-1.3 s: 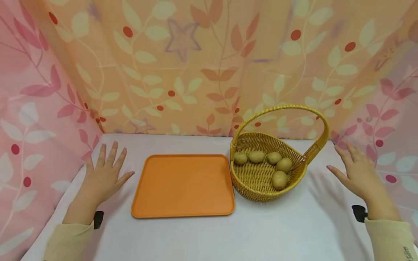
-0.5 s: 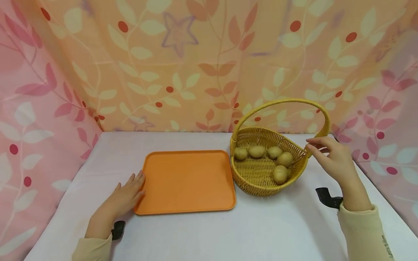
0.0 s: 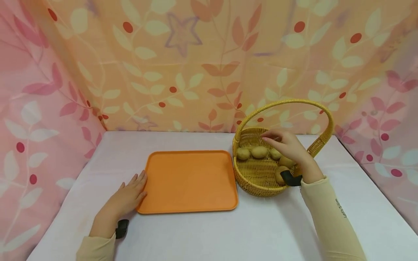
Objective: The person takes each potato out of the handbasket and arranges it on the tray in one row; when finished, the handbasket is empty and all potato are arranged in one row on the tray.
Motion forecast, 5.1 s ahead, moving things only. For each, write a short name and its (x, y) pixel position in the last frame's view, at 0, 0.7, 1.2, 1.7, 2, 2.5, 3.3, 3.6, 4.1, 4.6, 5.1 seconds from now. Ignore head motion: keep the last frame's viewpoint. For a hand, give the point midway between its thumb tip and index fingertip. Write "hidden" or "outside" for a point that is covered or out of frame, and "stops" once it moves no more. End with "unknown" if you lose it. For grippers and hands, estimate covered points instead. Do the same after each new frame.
small yellow-brown potato: (243, 154) (243, 154) (242, 153) (242, 154) (246, 151) (255, 151) (210, 161) (187, 157) (170, 153) (163, 156) (163, 160)
right hand: (261, 138) (243, 148) (240, 154) (241, 156) (245, 151) (255, 149) (209, 161) (186, 157) (168, 152) (160, 154) (160, 160)

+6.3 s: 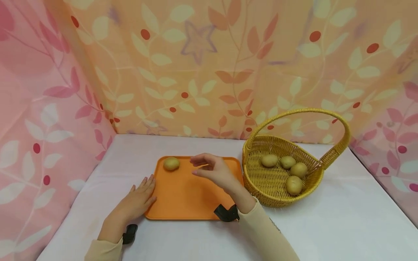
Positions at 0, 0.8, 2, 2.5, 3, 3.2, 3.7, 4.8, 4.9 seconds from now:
large yellow-brown potato: (295, 186) hidden (294, 184) (293, 182) (295, 171) (297, 169) (302, 165) (267, 167) (258, 169)
right hand: (190, 167) (263, 170) (290, 179) (288, 183) (290, 169) (291, 168) (293, 163) (260, 167) (252, 168)

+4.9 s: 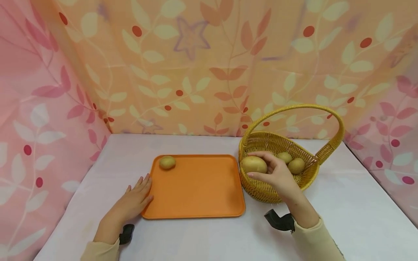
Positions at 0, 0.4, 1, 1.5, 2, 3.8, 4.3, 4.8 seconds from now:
large yellow-brown potato: (254, 166) (225, 168) (198, 165) (193, 162) (189, 163) (182, 161) stops
right hand: (248, 165) (218, 168) (191, 164) (188, 161) (185, 161) (183, 159) (182, 159) (186, 160)

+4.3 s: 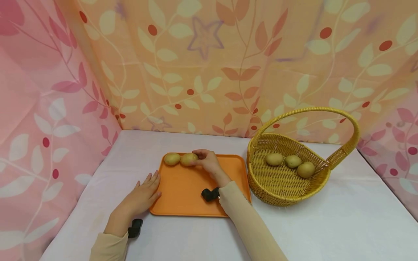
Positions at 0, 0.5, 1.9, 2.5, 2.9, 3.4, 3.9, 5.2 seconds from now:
oval yellow-brown potato: (274, 159) (274, 159) (274, 159) (274, 159) (274, 159) (274, 159) (274, 159) (268, 167)
right hand: (190, 158) (194, 159) (194, 157) (206, 165) (239, 163) (274, 151) (278, 145) (268, 164)

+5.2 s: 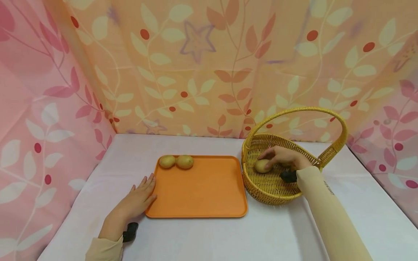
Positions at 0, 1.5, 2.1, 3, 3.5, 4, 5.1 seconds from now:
oval yellow-brown potato: (263, 166) (260, 160) (241, 163) (204, 155) (201, 156) (204, 159) (202, 160)
right hand: (262, 164) (261, 159) (242, 163) (204, 154) (200, 154) (202, 157) (203, 158)

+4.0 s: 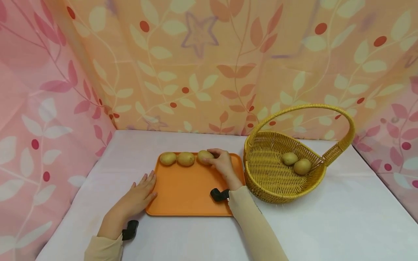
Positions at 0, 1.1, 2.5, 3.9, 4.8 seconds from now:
right hand: (204, 155) (205, 156) (217, 142) (282, 142) (287, 150)

